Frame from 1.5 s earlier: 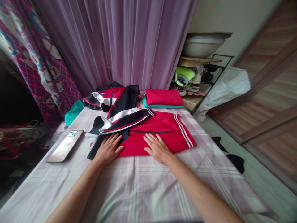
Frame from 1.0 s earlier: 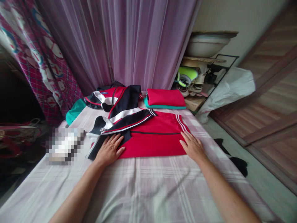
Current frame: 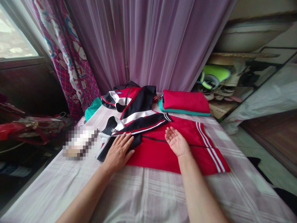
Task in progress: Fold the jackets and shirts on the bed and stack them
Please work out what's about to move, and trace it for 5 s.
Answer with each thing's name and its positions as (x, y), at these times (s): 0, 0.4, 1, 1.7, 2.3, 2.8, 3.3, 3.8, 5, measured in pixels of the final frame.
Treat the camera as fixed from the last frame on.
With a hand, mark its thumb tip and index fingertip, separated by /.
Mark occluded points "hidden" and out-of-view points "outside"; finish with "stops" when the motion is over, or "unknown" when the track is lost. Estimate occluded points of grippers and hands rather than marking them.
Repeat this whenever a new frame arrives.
left hand: (132, 150)/(132, 138) (129, 145)/(127, 133) (125, 157)/(129, 144) (125, 156)/(129, 143) (125, 156)/(129, 143) (125, 155)/(129, 142) (108, 129)/(109, 129) (118, 128)/(113, 129) (115, 123)/(113, 122)
right hand: (173, 131)/(171, 128) (173, 130)/(171, 128) (173, 130)/(172, 128) (194, 133)/(190, 131) (206, 139)/(208, 141) (212, 142)/(207, 143) (218, 146)/(216, 152) (230, 155)/(223, 152) (229, 155)/(222, 152)

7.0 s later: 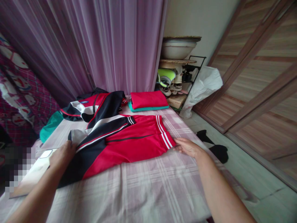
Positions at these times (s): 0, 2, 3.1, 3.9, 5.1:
red, navy and white zip-up track jacket: (121, 140) (128, 141) (134, 141) stops
left hand: (77, 142)/(73, 148) (86, 144)/(83, 147) unknown
right hand: (170, 140)/(172, 142) (169, 128)/(173, 128) (177, 131)/(180, 132) (162, 137)/(162, 131) (174, 142)/(174, 134)

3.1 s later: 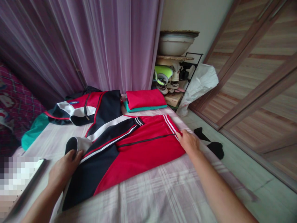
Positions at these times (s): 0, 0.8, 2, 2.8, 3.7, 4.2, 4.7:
red, navy and white zip-up track jacket: (132, 144) (130, 145) (131, 145) (129, 146) (123, 149) (125, 148) (126, 149)
right hand: (177, 132)/(180, 133) (162, 139)/(161, 132) (175, 145)/(174, 135) (144, 135)/(141, 127) (150, 111)/(151, 108) (171, 142)/(170, 137) (166, 141)/(165, 135)

